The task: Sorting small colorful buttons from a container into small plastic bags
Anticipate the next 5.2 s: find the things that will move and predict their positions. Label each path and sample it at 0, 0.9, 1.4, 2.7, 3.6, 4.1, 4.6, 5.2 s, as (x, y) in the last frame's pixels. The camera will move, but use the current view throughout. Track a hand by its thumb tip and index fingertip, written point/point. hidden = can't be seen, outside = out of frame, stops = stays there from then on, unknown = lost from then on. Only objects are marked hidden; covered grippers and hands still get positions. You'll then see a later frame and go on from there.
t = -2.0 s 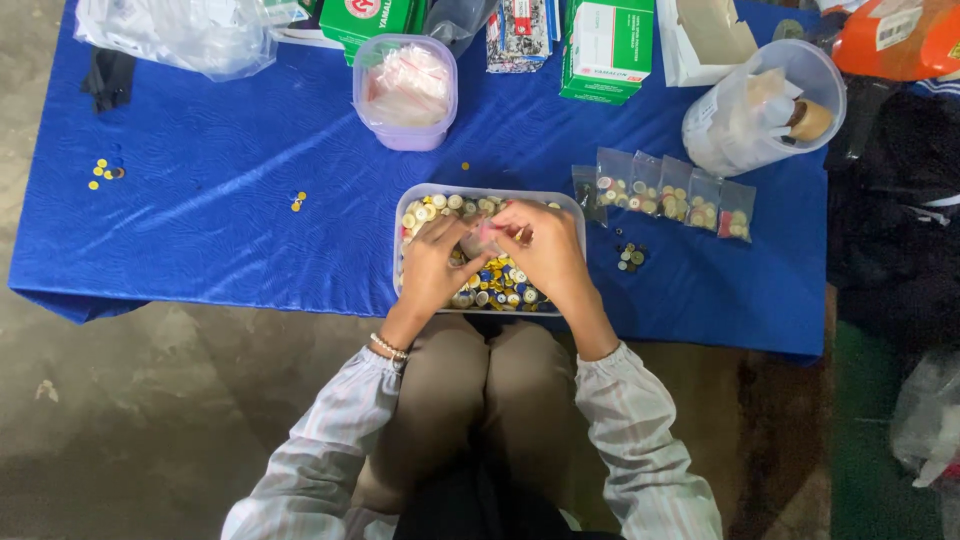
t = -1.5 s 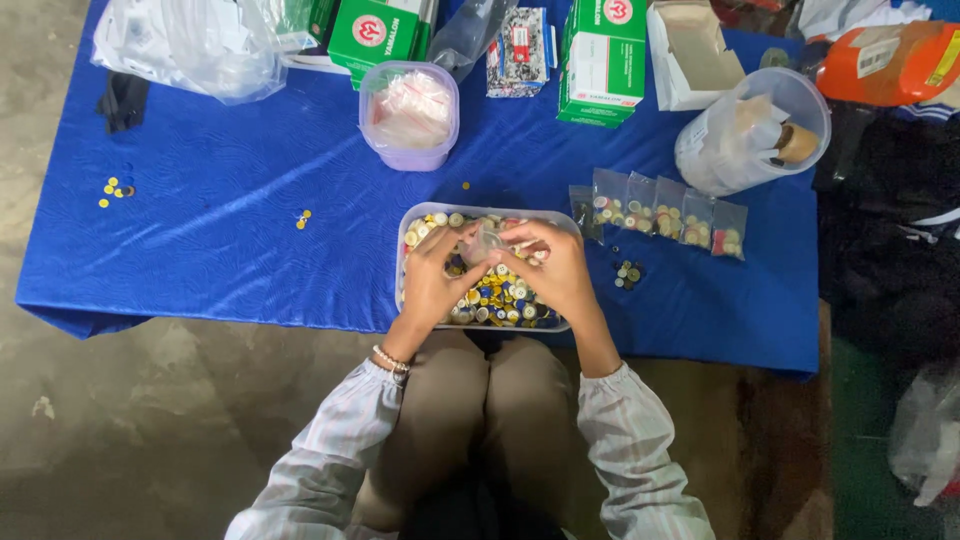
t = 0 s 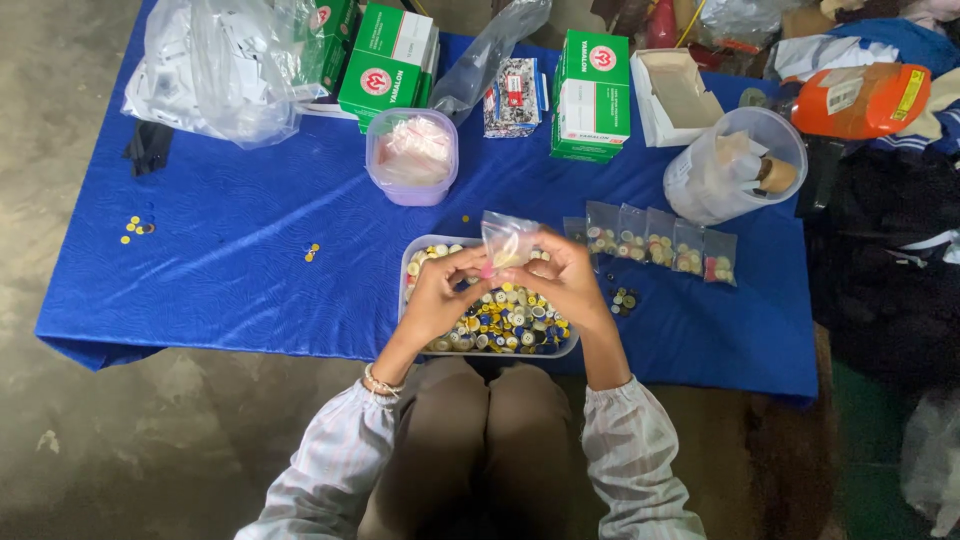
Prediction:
small clear zip bag of buttons: (506, 247) (507, 240) (508, 252) (498, 285) (529, 297) (726, 294) stops
left hand: (502, 282)/(507, 246) (499, 276)/(494, 241) (498, 287)/(491, 270) (482, 277)/(491, 278) (496, 310)/(485, 270) (435, 283)/(439, 263) (410, 265)/(413, 262) (383, 182)/(381, 184)
right hand: (504, 274)/(504, 245) (505, 283)/(507, 263) (507, 284)/(505, 257) (501, 285)/(500, 280) (543, 308)/(542, 300) (727, 300)/(749, 301) (684, 280)/(709, 282) (626, 277)/(631, 285)

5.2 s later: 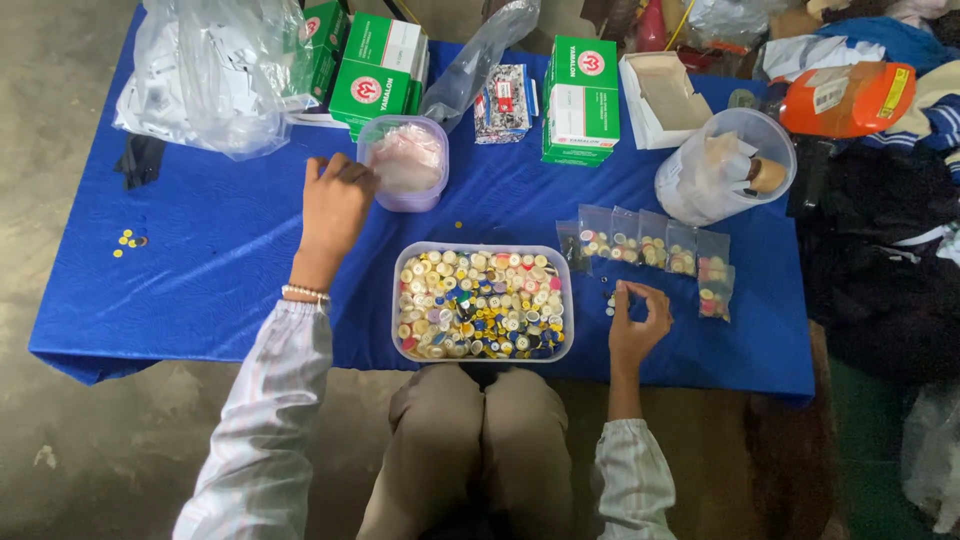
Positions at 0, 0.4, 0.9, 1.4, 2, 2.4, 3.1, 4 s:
small clear zip bag of buttons: (393, 174) (508, 269) (489, 272) (494, 281) (487, 288) (468, 295) (453, 303) (465, 299)
left hand: (376, 189)/(374, 191) (466, 286)/(480, 279) (496, 291)/(493, 296) (505, 313)/(482, 272) (495, 297)/(488, 267) (480, 295)/(470, 277) (465, 317)/(454, 277) (476, 315)/(465, 274)
right hand: (620, 279)/(625, 287) (556, 278)/(549, 258) (495, 302)/(499, 293) (511, 293)/(512, 284) (499, 297)/(491, 286) (512, 295)/(509, 287) (496, 318)/(505, 315) (499, 300)/(505, 295)

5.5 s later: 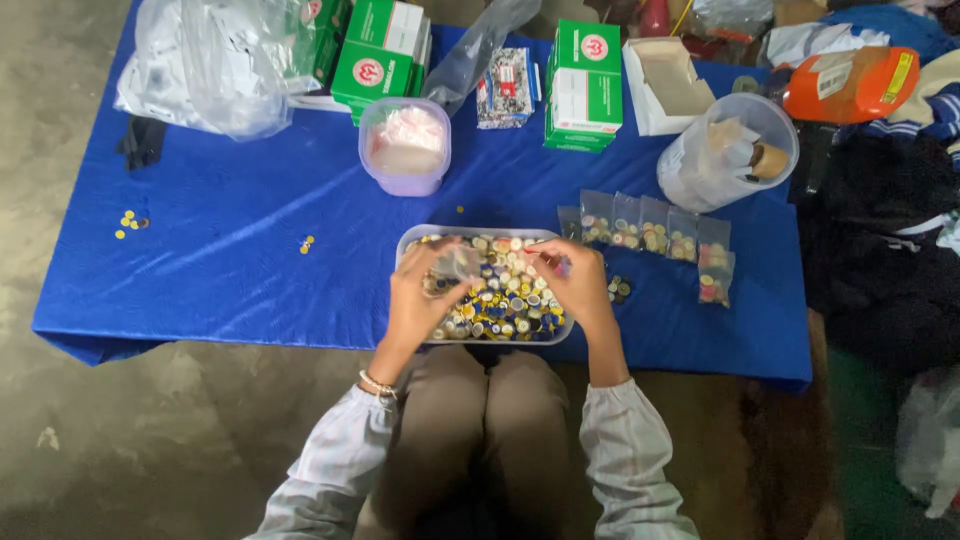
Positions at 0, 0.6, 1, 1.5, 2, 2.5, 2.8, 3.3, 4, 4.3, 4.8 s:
right hand: (530, 262)/(526, 252) (508, 282)/(506, 275) (485, 271)/(484, 259) (478, 266)/(473, 257) (490, 270)/(487, 269) (542, 262)/(537, 254) (539, 272)/(541, 266) (540, 260)/(543, 257) (509, 254)/(504, 248) (527, 278)/(522, 256) (524, 280)/(517, 265)

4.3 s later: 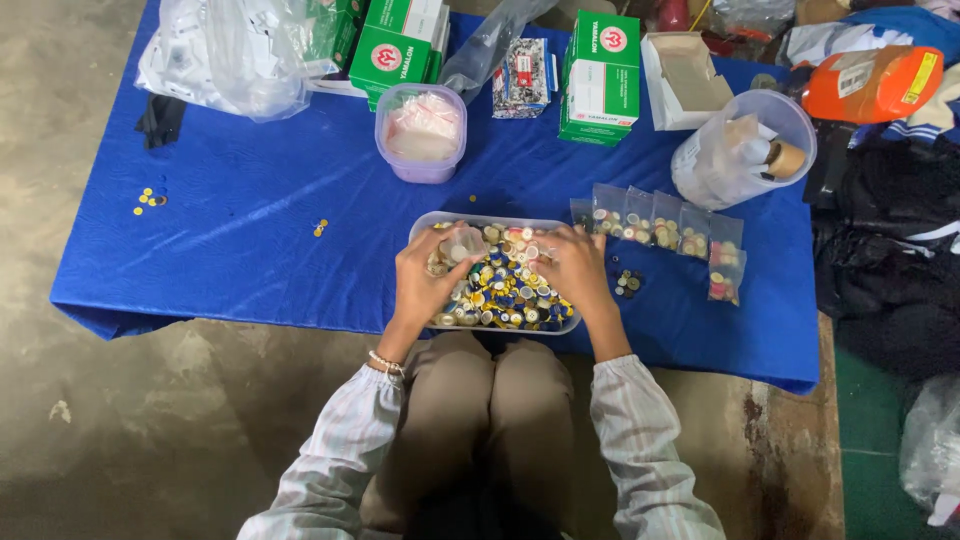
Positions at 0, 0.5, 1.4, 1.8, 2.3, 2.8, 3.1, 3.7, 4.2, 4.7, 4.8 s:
small clear zip bag of buttons: (463, 245) (462, 246) (476, 256) (476, 255) (476, 254) (469, 254) (465, 253) (474, 251) (475, 251) (481, 248) (486, 244)
small white button: hidden hidden (530, 232) (493, 244) (495, 249) hidden hidden hidden hidden hidden hidden
left hand: (475, 257)/(461, 226) (474, 257)/(463, 223) (483, 267)/(474, 237) (484, 265)/(475, 241) (481, 264)/(473, 240) (477, 263)/(467, 232) (470, 262)/(464, 231) (486, 258)/(476, 232) (491, 256)/(479, 236) (488, 249)/(473, 239) (496, 254)/(480, 237)
right hand: (535, 265)/(531, 243) (532, 267)/(526, 252) (517, 246)/(531, 224) (491, 251)/(493, 231) (498, 254)/(491, 242) (537, 253)/(532, 242) (519, 263)/(518, 250) (493, 249)/(496, 232) (492, 247)/(489, 231) (483, 250)/(486, 230) (485, 258)/(489, 227)

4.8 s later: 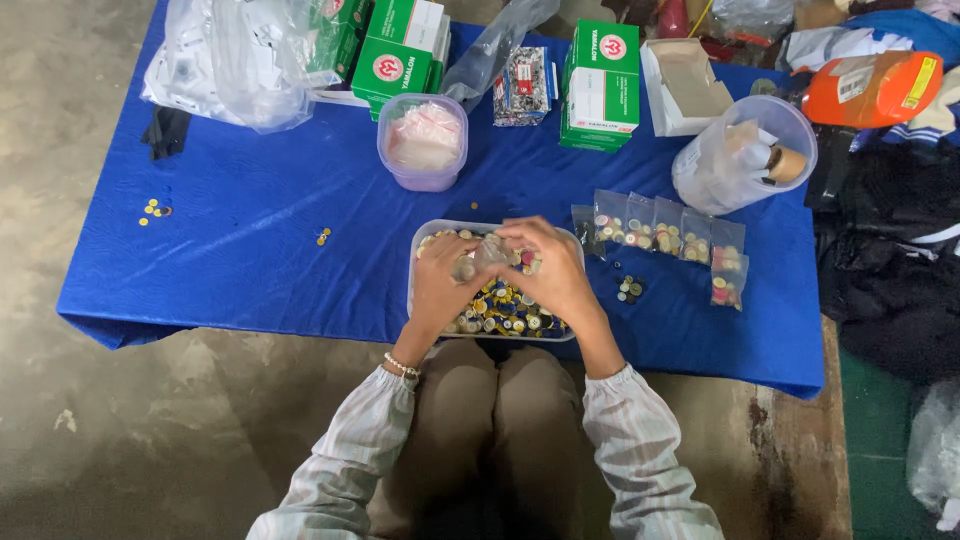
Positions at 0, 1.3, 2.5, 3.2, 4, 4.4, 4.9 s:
small clear zip bag of buttons: (490, 253) (499, 247) (507, 248) (503, 253) (501, 256) (500, 267) (495, 280)
left hand: (500, 263)/(484, 247) (490, 249)/(494, 228) (492, 226)/(509, 225) (492, 231)/(507, 218) (486, 249)/(488, 250) (487, 256)/(476, 257) (478, 268)/(477, 277)
right hand: (490, 268)/(493, 237) (514, 257)/(510, 238) (534, 221)/(530, 208) (519, 227)/(517, 222) (511, 252)/(499, 249) (516, 257)/(505, 255) (499, 271)/(493, 266)

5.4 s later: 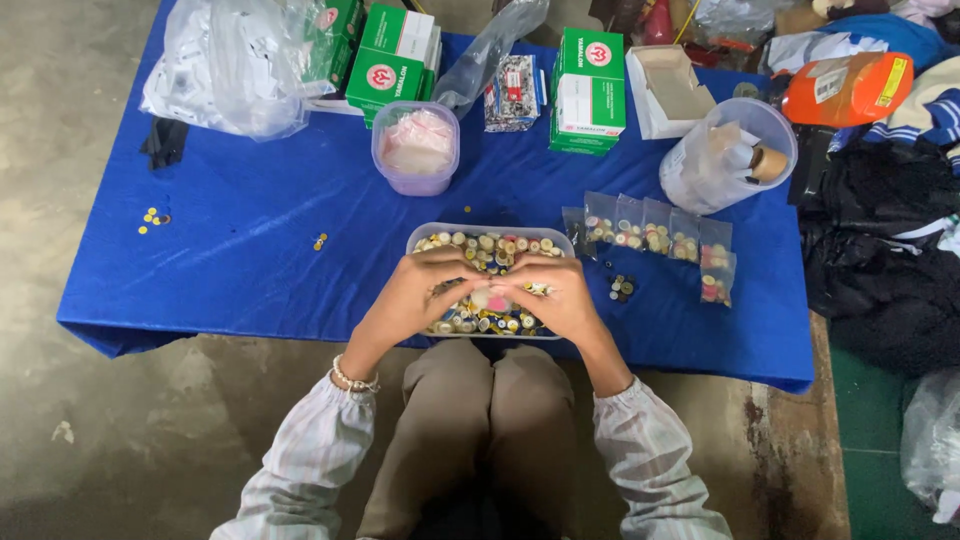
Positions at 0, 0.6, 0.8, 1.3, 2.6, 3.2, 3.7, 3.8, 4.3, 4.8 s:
small clear zip bag of buttons: (717, 278) (717, 278) (717, 278) (717, 278) (715, 255) (714, 263) stops
small clear zip bag of buttons: (490, 295) (525, 293) (673, 261) (688, 267) (681, 254) stops
small clear zip bag: hidden hidden hidden hidden hidden (494, 271) (491, 303) (484, 303) (465, 290) (468, 282)
left hand: (482, 281)/(481, 287) (485, 301)/(490, 259) (439, 299)/(444, 265) (415, 300)/(418, 280) (406, 155)/(402, 155) (494, 300)/(473, 281) (472, 295)/(477, 299) (465, 293)/(466, 300) (462, 298)/(459, 297) (471, 288)/(464, 273)
right hand: (496, 288)/(491, 286) (520, 316)/(520, 303) (657, 277)/(666, 280) (696, 275)/(703, 272) (708, 281)/(709, 285) (508, 263)/(503, 261) (488, 288)/(491, 288) (484, 288)/(486, 285) (479, 292)/(477, 282) (481, 267)/(486, 248)

